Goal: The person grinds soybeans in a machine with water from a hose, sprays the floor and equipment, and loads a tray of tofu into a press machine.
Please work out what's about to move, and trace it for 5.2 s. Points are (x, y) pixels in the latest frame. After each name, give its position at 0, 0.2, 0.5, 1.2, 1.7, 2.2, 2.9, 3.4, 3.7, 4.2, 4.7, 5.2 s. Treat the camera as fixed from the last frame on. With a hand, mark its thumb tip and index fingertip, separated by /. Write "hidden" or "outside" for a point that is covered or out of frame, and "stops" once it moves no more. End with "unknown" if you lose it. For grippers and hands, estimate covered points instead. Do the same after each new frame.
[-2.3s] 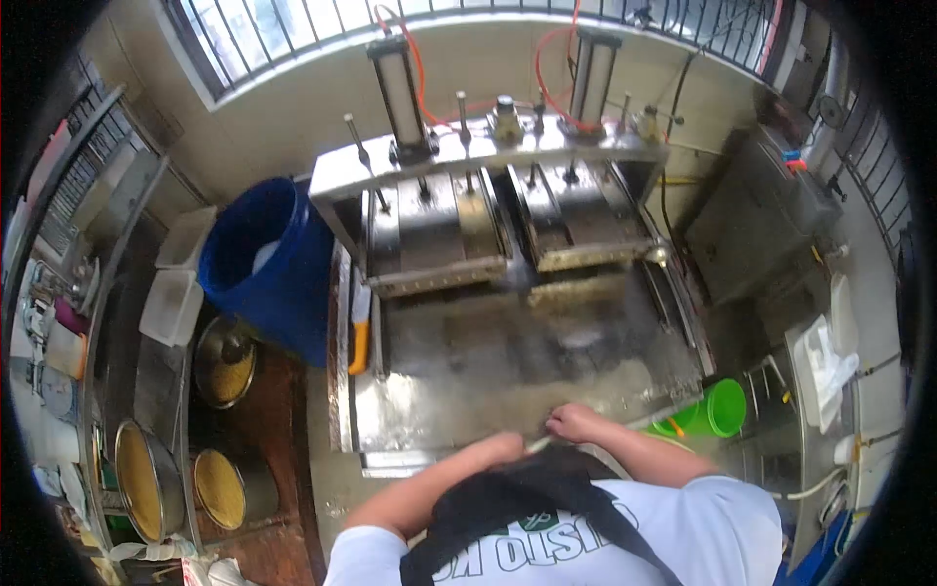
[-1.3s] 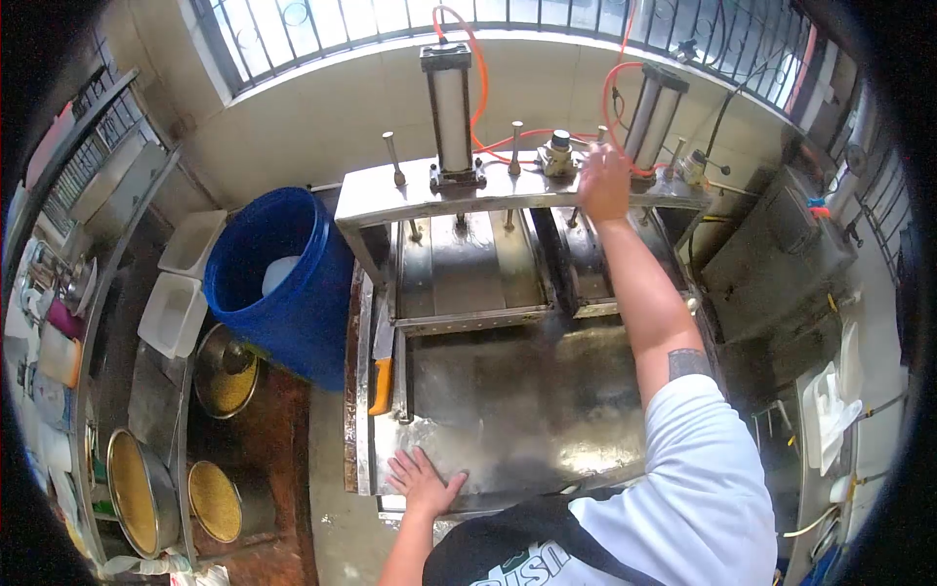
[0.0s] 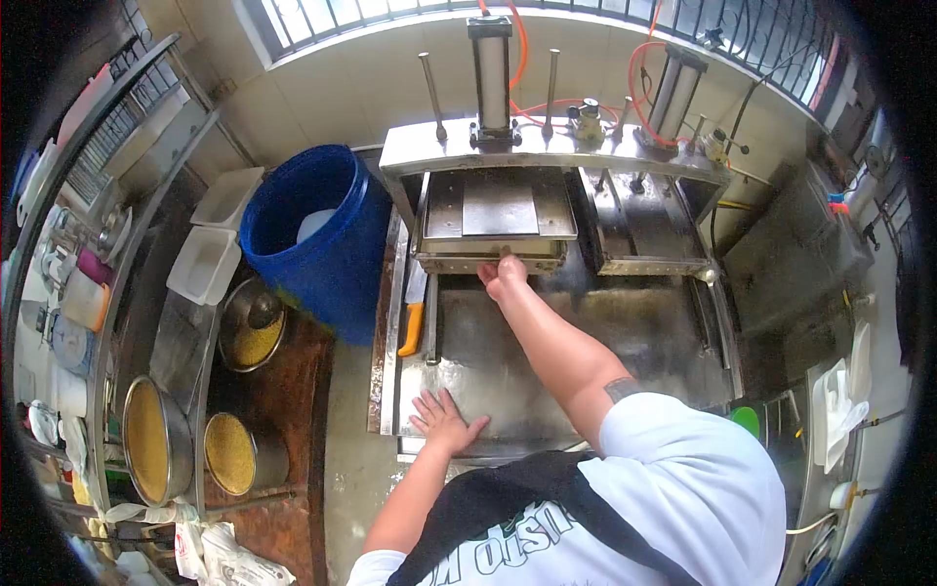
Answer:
metal tray of tofu: (490, 256) (494, 257) (509, 295) (589, 351) (568, 367) (521, 401) (509, 367) (509, 379) (507, 340) (506, 343) (508, 314) (497, 291)
left hand: (487, 421)/(437, 392) (488, 420)/(438, 390) (474, 411)/(437, 390) (481, 343)/(465, 324) (482, 424)/(476, 413) (476, 508)/(469, 508) (495, 424)/(467, 397) (433, 431)/(421, 436) (436, 372)/(424, 380) (424, 328)/(436, 345) (432, 269)/(433, 276) (439, 190)/(448, 197)
right hand: (504, 250)/(496, 250) (512, 262)/(507, 259) (559, 327)/(540, 335) (691, 416)/(682, 423) (605, 429)/(601, 426) (560, 467)/(587, 450) (576, 415)/(596, 382) (592, 418)/(596, 404) (590, 355)/(592, 342) (586, 347)/(589, 349) (584, 271)/(583, 273) (562, 190)/(562, 196)

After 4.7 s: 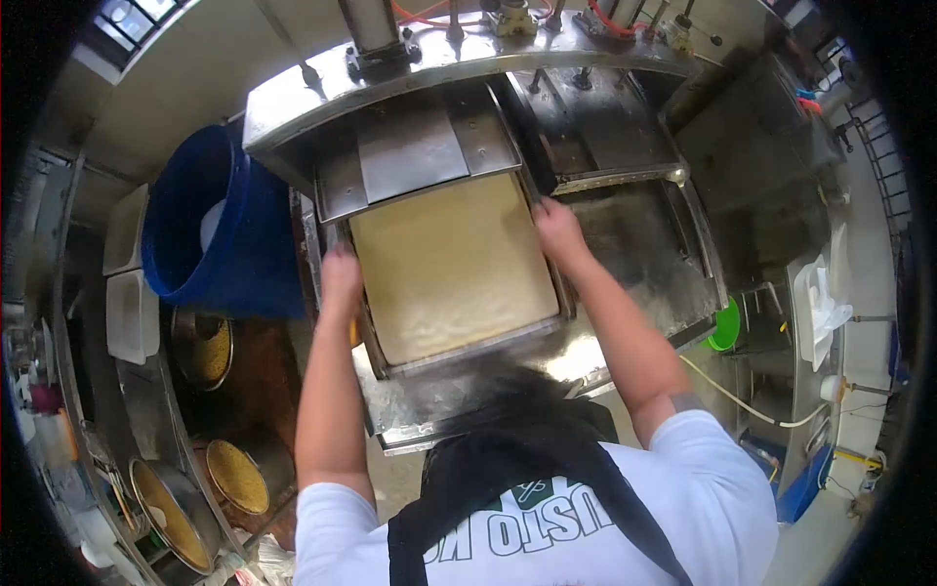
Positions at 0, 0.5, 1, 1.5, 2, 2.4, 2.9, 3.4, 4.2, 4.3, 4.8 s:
metal tray of tofu: (452, 264) (434, 229) (433, 218) stops
metal tray of tofu: (615, 177) (615, 177) (615, 177) (615, 177) (615, 177) (615, 177) (615, 177) (615, 177) (619, 162) (624, 177) (640, 256)
press valve lever with black knob: hidden hidden hidden (555, 26) outside outside (550, 4) (550, 4) hidden hidden hidden
press valve lever with black knob: (707, 35) (707, 35) (707, 35) (707, 35) (707, 35) (707, 35) (703, 35) (675, 30) hidden hidden hidden
left hand: (346, 248)/(351, 253) (330, 141)/(344, 144) (322, 192)/(330, 192) (296, 219)/(329, 211) (362, 213)/(322, 216) (507, 225)/(453, 179) unknown
right hand: (536, 205)/(535, 204) (488, 100)/(488, 106) (527, 72)/(530, 81) outside outside outside (706, 39)/(711, 23) (673, 40)/(670, 34) (620, 161)/(613, 165) (627, 189)/(619, 193) (676, 344)/(668, 346)

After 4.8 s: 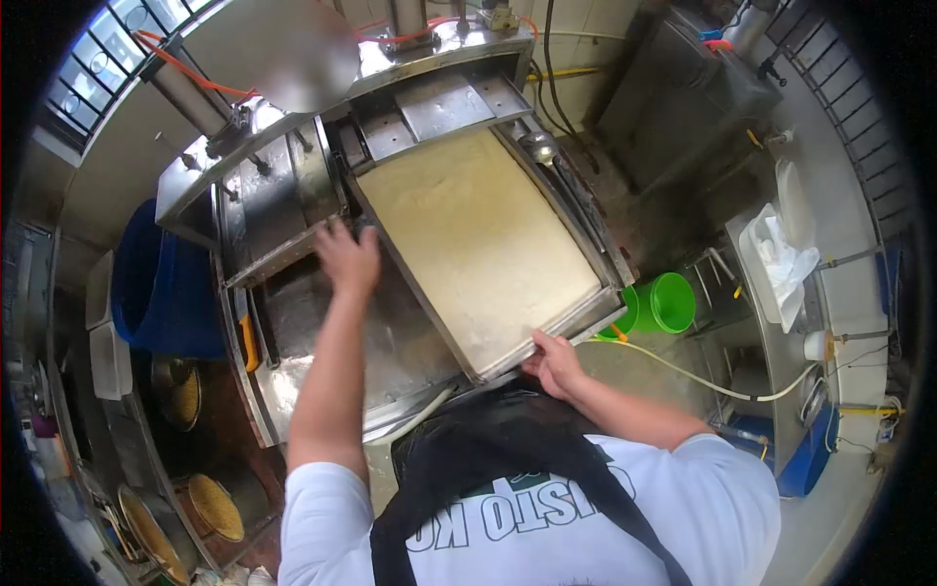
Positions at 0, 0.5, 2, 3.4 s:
metal tray of tofu: (477, 246) (495, 282) (489, 254) (487, 244)
left hand: (370, 229)/(332, 220) (440, 333)/(432, 332) (497, 309)/(466, 308) (400, 249)/(416, 262)
right hand: (536, 331)/(528, 335) (588, 365)/(595, 361) (578, 266)/(576, 239) (570, 227)/(573, 233)

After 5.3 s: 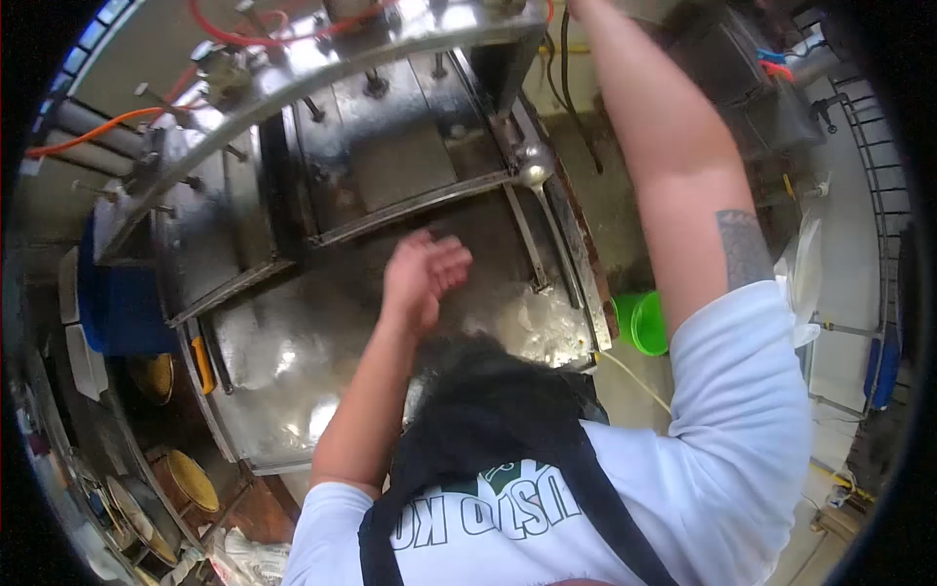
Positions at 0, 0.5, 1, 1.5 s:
white water hose: (632, 378) (390, 456) (407, 513) outside
press valve lever with black knob: (568, 6) outside stops
left hand: (435, 244)/(439, 234) (382, 441)/(365, 438) (410, 502)/(400, 500) outside/(447, 575)
right hand: outside (505, 386)/(493, 363) (514, 403)/(497, 372) (439, 430)/(440, 428)

